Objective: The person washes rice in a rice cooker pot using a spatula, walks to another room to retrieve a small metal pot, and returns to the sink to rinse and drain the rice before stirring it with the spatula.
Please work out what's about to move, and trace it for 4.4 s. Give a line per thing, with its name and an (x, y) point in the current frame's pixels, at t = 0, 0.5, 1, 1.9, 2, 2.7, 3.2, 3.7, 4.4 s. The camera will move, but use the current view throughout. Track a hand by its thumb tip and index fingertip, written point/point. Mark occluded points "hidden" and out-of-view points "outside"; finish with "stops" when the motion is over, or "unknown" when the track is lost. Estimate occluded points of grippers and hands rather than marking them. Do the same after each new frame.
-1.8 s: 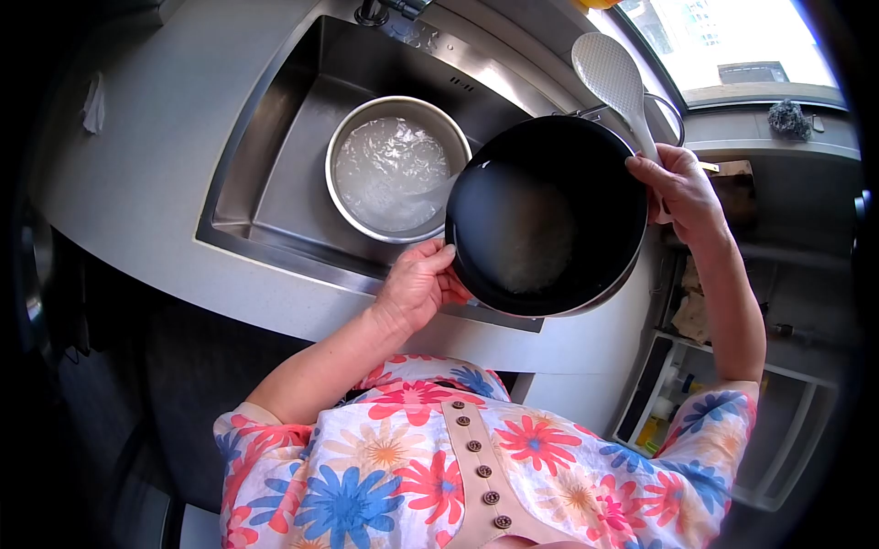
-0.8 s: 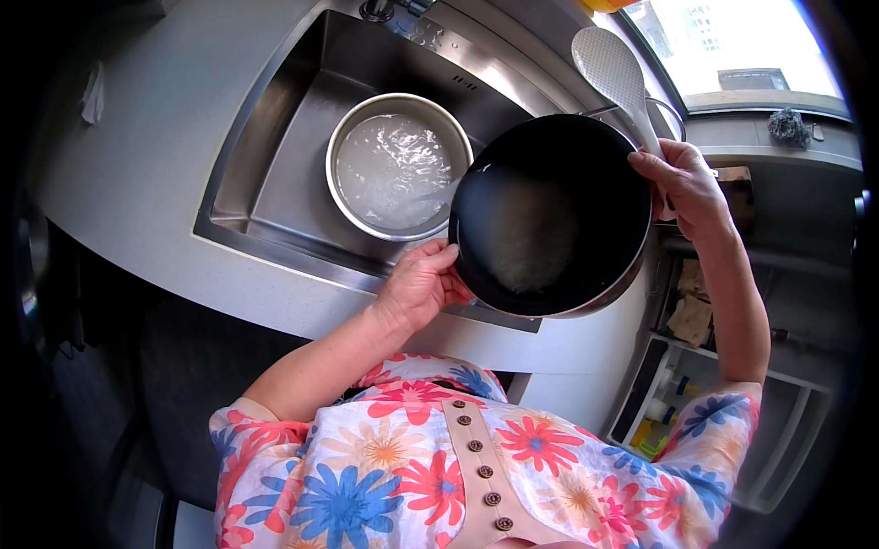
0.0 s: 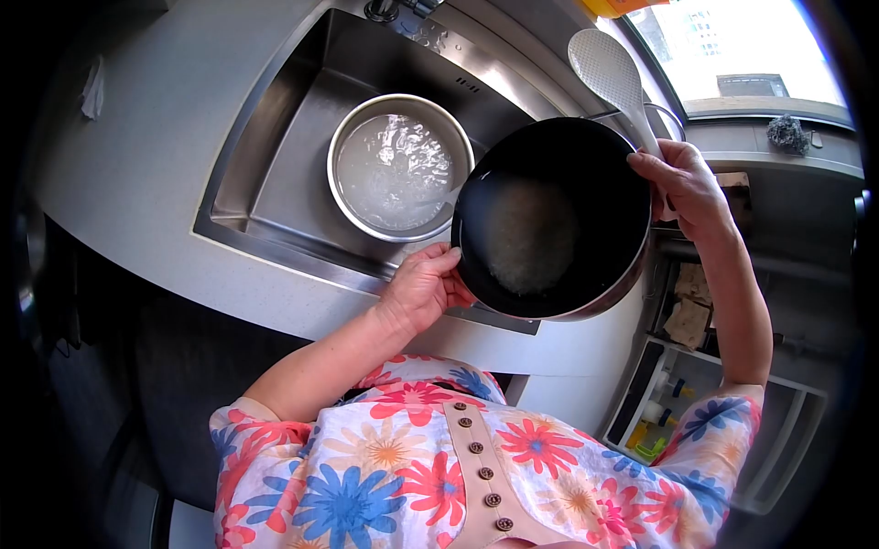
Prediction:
black rice cooker pot: (552, 218) (550, 218) (551, 217) (549, 215) (548, 215) (547, 211) (545, 211) (546, 209) (527, 215)
white rice spatula: (619, 92) (615, 87) (611, 83) (603, 79) (602, 79) (593, 69) (593, 68) (590, 67) (620, 119)
left hand: (457, 246)/(466, 256) (456, 247)/(465, 257) (457, 247)/(466, 257) (456, 247)/(465, 255) (456, 247)/(464, 255) (454, 246)/(463, 254) (453, 245)/(463, 253) (453, 245)/(464, 253) (424, 225)/(429, 232)
right hand: (632, 155)/(634, 171) (627, 150)/(631, 166) (628, 147)/(633, 164) (621, 139)/(625, 156) (620, 138)/(625, 156) (615, 132)/(624, 151) (613, 128)/(619, 147) (613, 126)/(620, 145) (613, 182)/(612, 194)

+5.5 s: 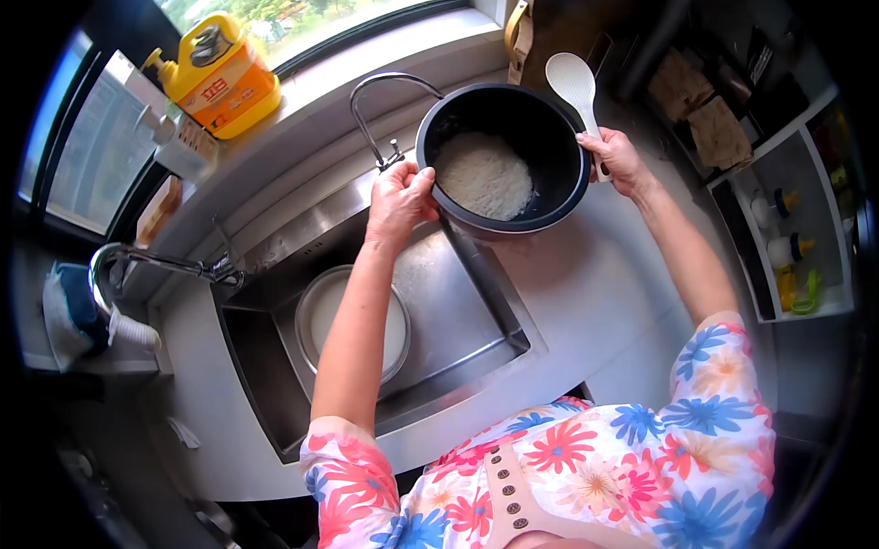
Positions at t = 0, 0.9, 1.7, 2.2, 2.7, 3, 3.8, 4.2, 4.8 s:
white rice spatula: (580, 99) (514, 120) (506, 134) (492, 184) (500, 135) (476, 181) (481, 156) (499, 139) (470, 163)
left hand: (432, 168)/(434, 175) (428, 186)/(425, 169) (441, 190)/(450, 205) stops
right hand: (579, 133)/(580, 146) (566, 125)/(555, 125) (544, 135)/(540, 137) (534, 174)/(529, 174) (541, 151)/(531, 147) (529, 173)/(524, 173) (528, 161)/(518, 160) (537, 146)/(530, 144) (516, 164)/(511, 162)

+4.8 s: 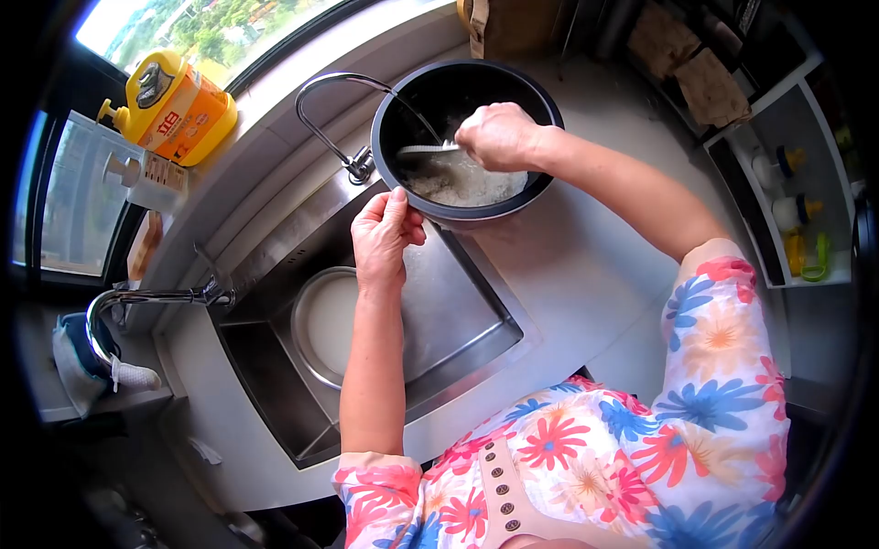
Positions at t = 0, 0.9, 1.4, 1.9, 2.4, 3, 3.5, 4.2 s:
white rice spatula: (431, 152) (438, 171) (471, 106) (478, 160) (504, 157) (461, 125) (468, 128) (476, 170)
right hand: (482, 146)/(477, 145) (486, 158)/(479, 157) (512, 105)/(511, 106) (516, 139)/(518, 139) (530, 136)/(533, 140) (506, 118)/(503, 117) (515, 117)/(511, 116) (517, 142)/(514, 142)

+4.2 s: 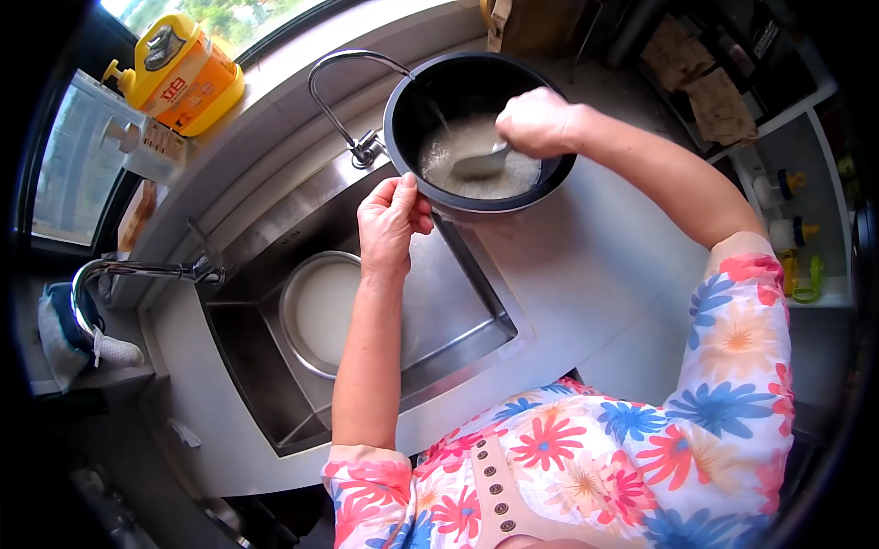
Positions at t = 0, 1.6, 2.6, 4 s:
white rice spatula: (485, 162) (479, 118) (479, 179) (472, 179)
right hand: (530, 139)/(525, 138) (523, 108)/(522, 110) (524, 160)/(521, 160) (518, 161)/(514, 162)

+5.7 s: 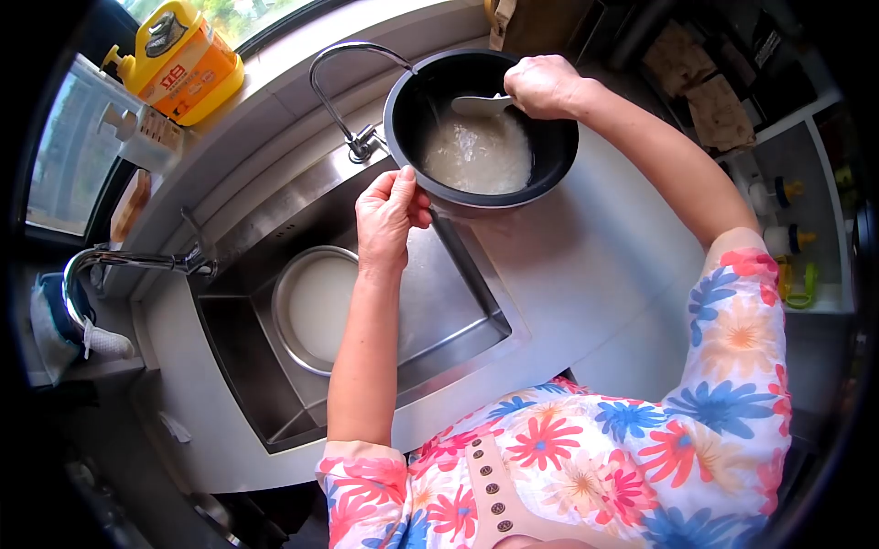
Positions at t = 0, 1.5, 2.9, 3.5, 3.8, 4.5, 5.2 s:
white rice spatula: (482, 104) (487, 174) (489, 297) hidden hidden hidden hidden
right hand: (525, 97)/(526, 100) (530, 151)/(530, 154) (421, 318)/(410, 309) (368, 545)/(368, 539) outside outside outside

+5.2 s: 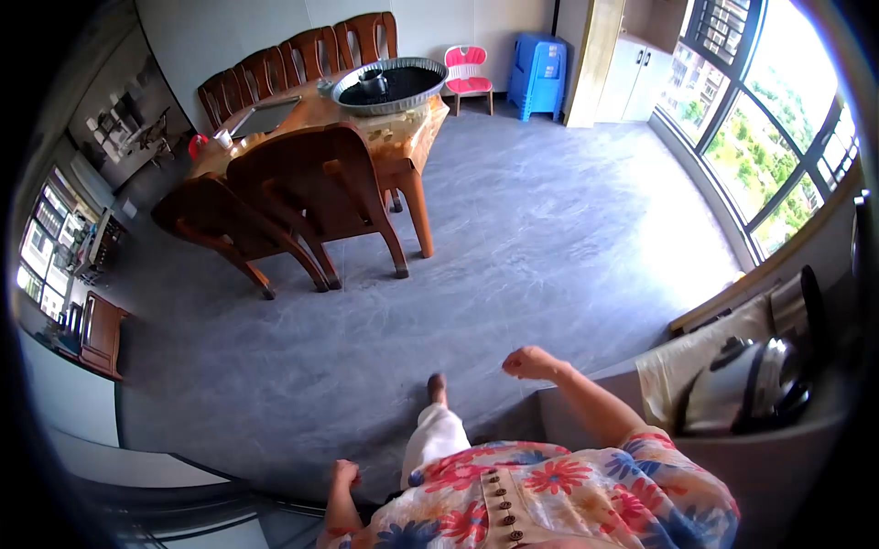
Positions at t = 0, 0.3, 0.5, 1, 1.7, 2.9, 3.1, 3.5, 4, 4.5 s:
small metal pot with long handle: hidden hidden hidden hidden hidden hidden hidden outside (604, 5) (650, 72)
left hand: (355, 467)/(359, 470) (349, 363)/(351, 369) (401, 235)/(402, 240) (490, 176)/(481, 181) (540, 57)/(540, 60) outside outside outside (592, 1)/(595, 4) (625, 60)/(628, 66)
right hand: (507, 368)/(506, 371) (543, 295)/(547, 299) (573, 291)/(574, 298) (584, 172)/(585, 176) (603, 141)/(604, 144) (573, 91)/(572, 95) (572, 91)/(570, 94) (576, 96)/(575, 100) (552, 126)/(550, 129) (545, 137)/(543, 141)

